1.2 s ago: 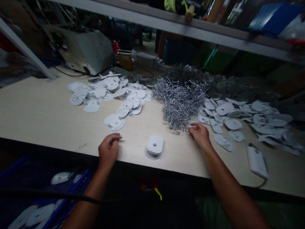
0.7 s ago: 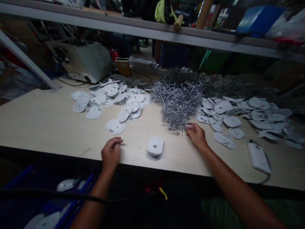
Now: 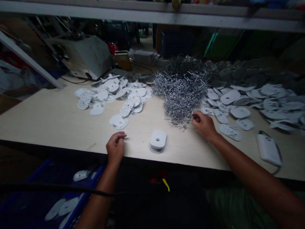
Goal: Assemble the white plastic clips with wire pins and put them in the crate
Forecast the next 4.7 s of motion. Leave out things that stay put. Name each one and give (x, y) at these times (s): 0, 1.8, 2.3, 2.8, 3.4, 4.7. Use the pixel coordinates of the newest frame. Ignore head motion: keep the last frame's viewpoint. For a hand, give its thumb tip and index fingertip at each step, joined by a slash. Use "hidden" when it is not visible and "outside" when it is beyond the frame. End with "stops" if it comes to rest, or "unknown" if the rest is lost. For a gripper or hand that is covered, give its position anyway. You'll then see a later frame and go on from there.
metal wire pin: (194, 118) hidden hidden (161, 157) (166, 152) (166, 147)

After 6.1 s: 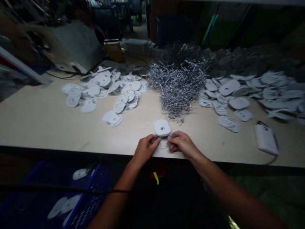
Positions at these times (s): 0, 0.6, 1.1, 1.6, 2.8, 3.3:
white plastic clip: (163, 128) (158, 134) (157, 133) (161, 133) (149, 146) (96, 170)
left hand: (159, 141)/(159, 141) (159, 143)/(160, 133) (157, 139)/(157, 134) (156, 141)/(159, 135) (142, 161)/(145, 150) (66, 192)/(90, 181)
right hand: (165, 139)/(170, 137) (168, 143)/(171, 136) (168, 141)/(167, 130) (171, 139)/(167, 131) (146, 162)/(148, 152) (158, 142)/(160, 139)

